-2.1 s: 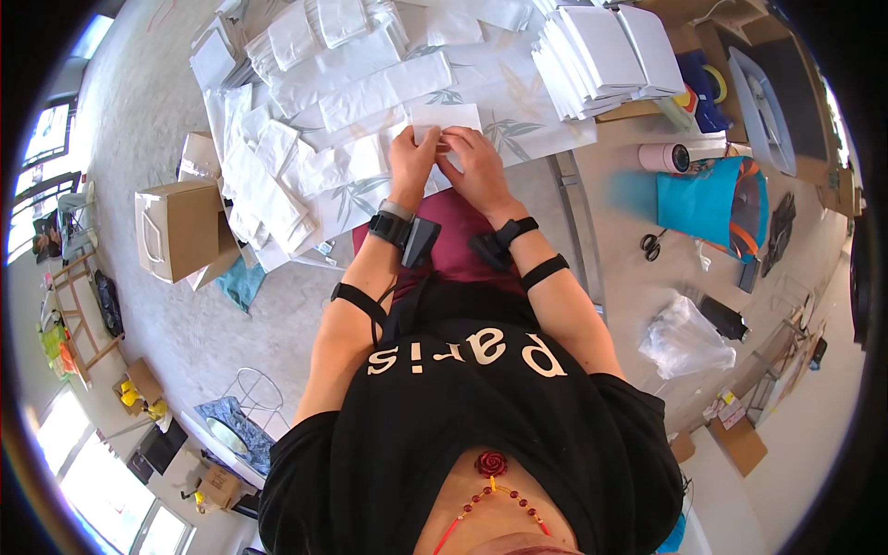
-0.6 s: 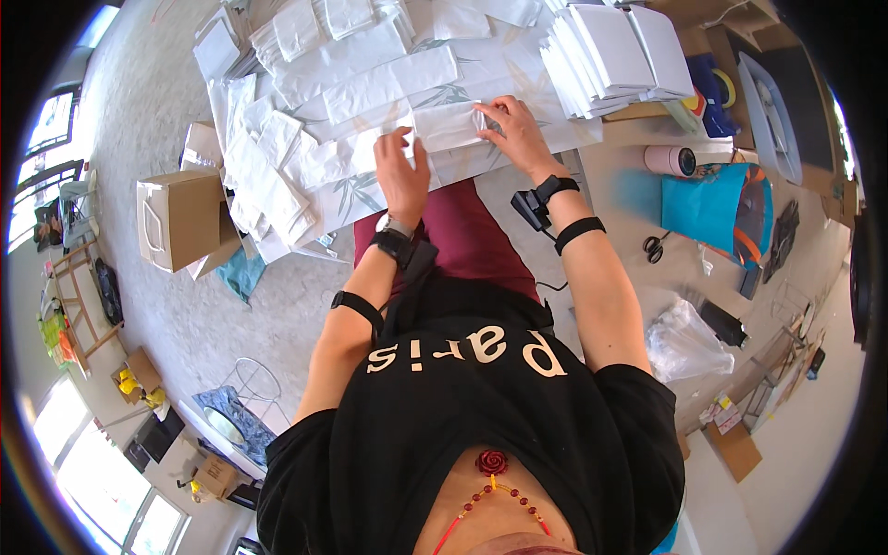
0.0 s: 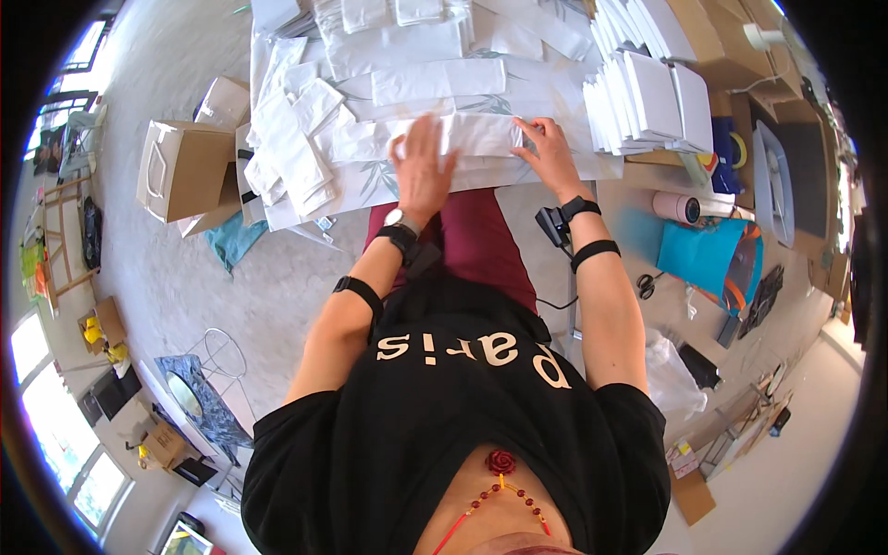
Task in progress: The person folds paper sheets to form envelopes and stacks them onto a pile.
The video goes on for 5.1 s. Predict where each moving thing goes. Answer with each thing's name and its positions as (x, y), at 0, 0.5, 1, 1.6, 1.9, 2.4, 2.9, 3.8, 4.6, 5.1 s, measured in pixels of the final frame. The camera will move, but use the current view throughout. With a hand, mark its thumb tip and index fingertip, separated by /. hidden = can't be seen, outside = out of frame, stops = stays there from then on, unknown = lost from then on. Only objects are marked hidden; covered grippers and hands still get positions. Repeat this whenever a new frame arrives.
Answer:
folded white paper strip: (486, 135) (433, 144) (433, 144) (433, 144) hidden hidden hidden hidden hidden hidden
long white paper strip: (388, 139) (387, 139) (436, 118) (494, 124) (502, 130) (501, 134) (506, 133) (497, 132) (514, 133) (518, 132)
left hand: (449, 153)/(430, 122) (348, 150)/(335, 149) (442, 144)/(404, 109) (425, 153)/(407, 132) (428, 151)/(424, 139) (429, 152)/(426, 141) (427, 152)/(425, 141) (418, 131)/(419, 122) (478, 132)/(469, 125) (458, 123)/(452, 117)
right hand: (513, 149)/(514, 117) (465, 136)/(471, 107) (424, 115)/(428, 117) (544, 110)/(542, 111) (560, 124)/(559, 123) (569, 137)/(578, 130) (463, 139)/(459, 123) (452, 147)/(451, 119) (493, 136)/(496, 116) (510, 135)/(520, 120)

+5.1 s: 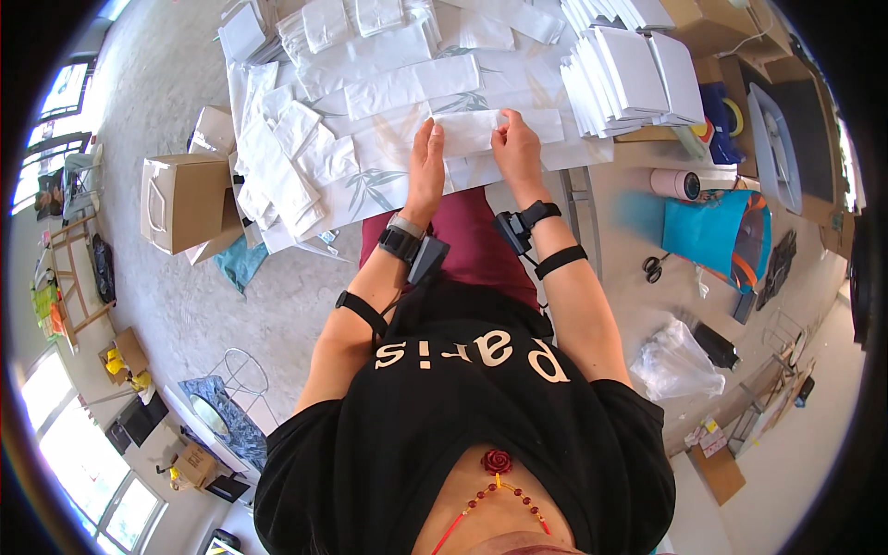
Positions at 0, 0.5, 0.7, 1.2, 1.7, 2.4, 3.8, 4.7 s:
long white paper strip: (495, 129) (519, 129) stops
long white paper strip: (412, 85) (412, 85) (412, 85) (412, 85) (411, 86) (412, 86) (396, 143) (428, 140)
left hand: (436, 128)/(433, 120) (441, 127)/(436, 118) (450, 96)/(452, 89) (451, 85)/(446, 82) (453, 85)/(447, 83) (453, 86)/(449, 84) (352, 136)/(350, 128) (426, 144)/(424, 136)
right hand: (494, 131)/(502, 115) (458, 144)/(459, 129) (458, 144)/(459, 129) (457, 145)/(458, 129) (457, 144)/(458, 129) (458, 145)/(458, 130) (370, 135)/(369, 120) (454, 136)/(450, 134)

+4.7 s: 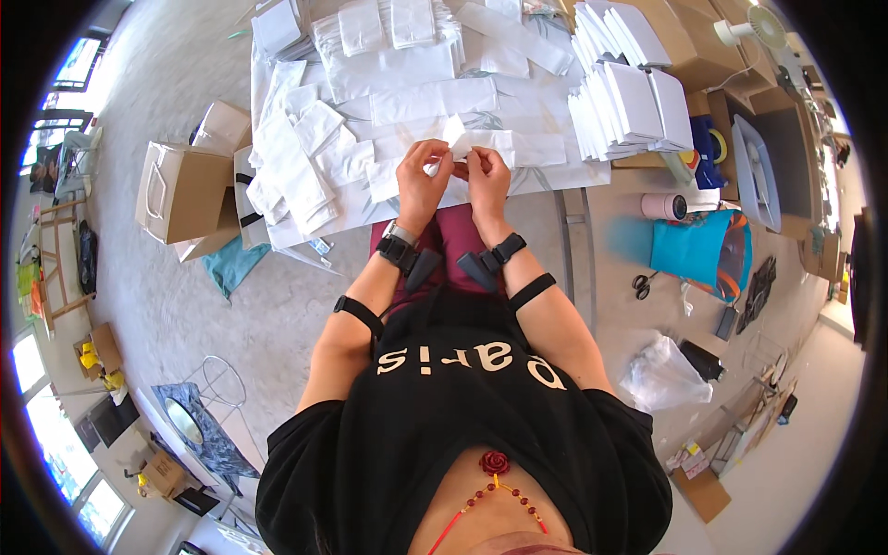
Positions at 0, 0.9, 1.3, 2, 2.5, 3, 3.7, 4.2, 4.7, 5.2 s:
long white paper strip: (451, 150) (434, 168) (428, 170) (442, 166) (455, 147) (462, 139) (464, 130) stops
left hand: (447, 154)/(445, 147) (365, 194)/(360, 200) (369, 191)/(352, 193) (392, 197)/(377, 195) (383, 165)/(375, 163) (383, 157)/(373, 155) (378, 161)/(360, 143) (495, 160)/(501, 145) (498, 160)/(499, 140) (507, 163)/(506, 138)
right hand: (471, 150)/(466, 149) (492, 159)/(498, 157) (494, 154)/(500, 152) (494, 157)/(499, 153) (501, 161)/(506, 158) (503, 163)/(513, 159) (539, 159)/(554, 155) (557, 157)/(571, 155) (556, 155)/(563, 155) (568, 147)/(575, 146)

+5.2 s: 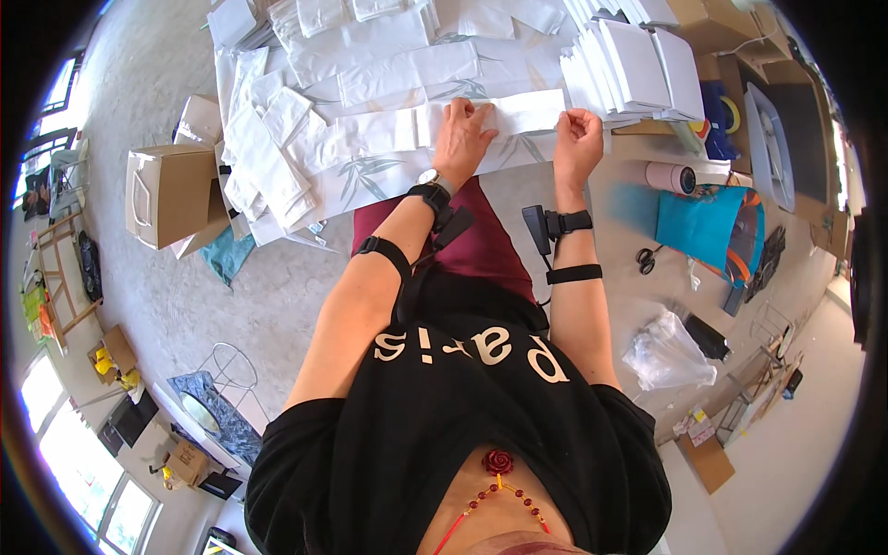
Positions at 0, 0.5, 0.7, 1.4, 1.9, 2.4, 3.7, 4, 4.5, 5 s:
long white paper strip: (520, 112) (490, 109) (477, 109) (471, 120) (468, 120) (465, 120) (444, 122) stops
long white paper strip: (405, 129) (405, 129) (405, 129) (405, 129) (405, 129) (405, 129) (363, 141) (339, 146) (317, 157) (274, 180)
left hand: (495, 133)/(492, 106) (491, 131)/(492, 110) (450, 100)/(463, 106) (438, 112)/(436, 114) (438, 112)/(434, 114) (437, 119)/(429, 108) (346, 142)/(334, 143) (312, 148)/(314, 148) (312, 150)/(315, 152) (329, 149)/(328, 146)
right hand: (561, 114)/(570, 112) (497, 111)/(504, 99) (473, 119)/(476, 108) (504, 121)/(503, 111) (493, 121)/(492, 105) (492, 131)/(490, 107) (455, 138)/(448, 116) (453, 139)/(446, 118) (454, 139)/(447, 117) (445, 135)/(439, 112)

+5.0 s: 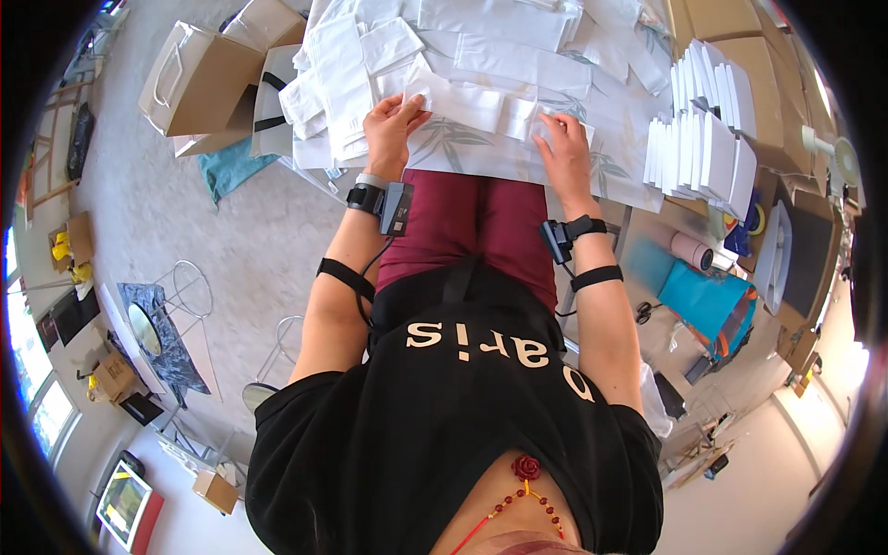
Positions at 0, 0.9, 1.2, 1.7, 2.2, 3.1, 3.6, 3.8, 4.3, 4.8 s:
long white paper strip: (463, 103) (447, 90) (445, 89) (443, 87) (442, 86) (441, 95) (440, 90) (438, 91) (457, 101) (460, 101)
left hand: (418, 98)/(415, 95) (430, 108)/(417, 91) (428, 107)/(414, 94) (425, 106)/(414, 97) (427, 106)/(416, 96) (425, 107)/(415, 98) (424, 106)/(415, 96) (412, 101)/(418, 96) (412, 93)/(420, 101) (438, 89)/(442, 85)
right hand: (537, 138)/(542, 115) (443, 108)/(441, 97) (440, 108)/(439, 99) (435, 109)/(434, 102) (434, 106)/(438, 105) (452, 86)/(455, 85) (449, 90)/(453, 86) (441, 101)/(438, 95) (489, 116)/(485, 107) (453, 111)/(465, 82)

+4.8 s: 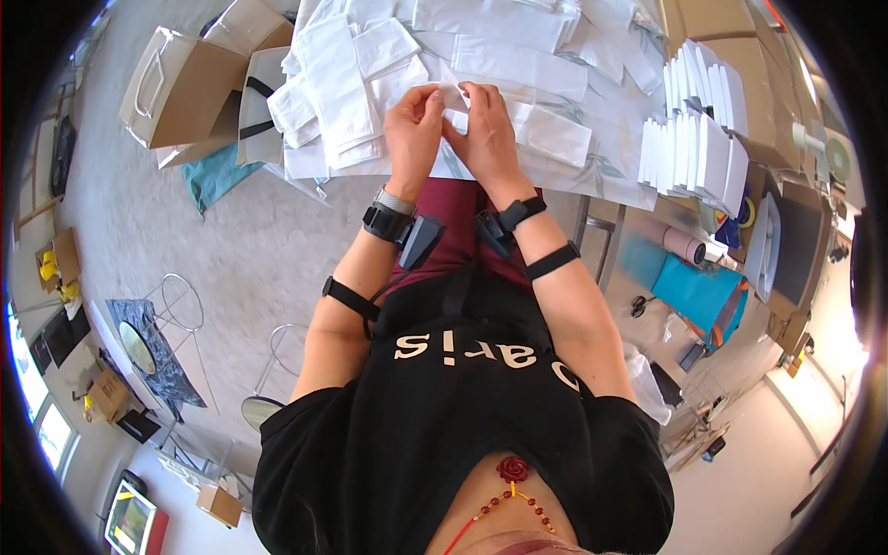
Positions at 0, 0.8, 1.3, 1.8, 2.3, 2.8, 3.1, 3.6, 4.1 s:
long white paper strip: (457, 105) (559, 114) (556, 135) (554, 136) (548, 137) (567, 141) (564, 140) (559, 136) (571, 140)
left hand: (435, 94)/(438, 89) (488, 131)/(460, 95) (482, 125)/(482, 115) (484, 129)/(488, 120) (485, 131)/(492, 120) (485, 129)/(491, 119) (480, 125)/(480, 115) (478, 113)/(475, 102) (515, 119)/(517, 113)
right hand: (450, 116)/(463, 86) (610, 128)/(611, 120) (615, 152)/(615, 149) (617, 160)/(617, 157) (613, 171)/(631, 171) (531, 134)/(536, 119) (527, 135)/(532, 119) (514, 139)/(524, 111) (510, 138)/(523, 110)

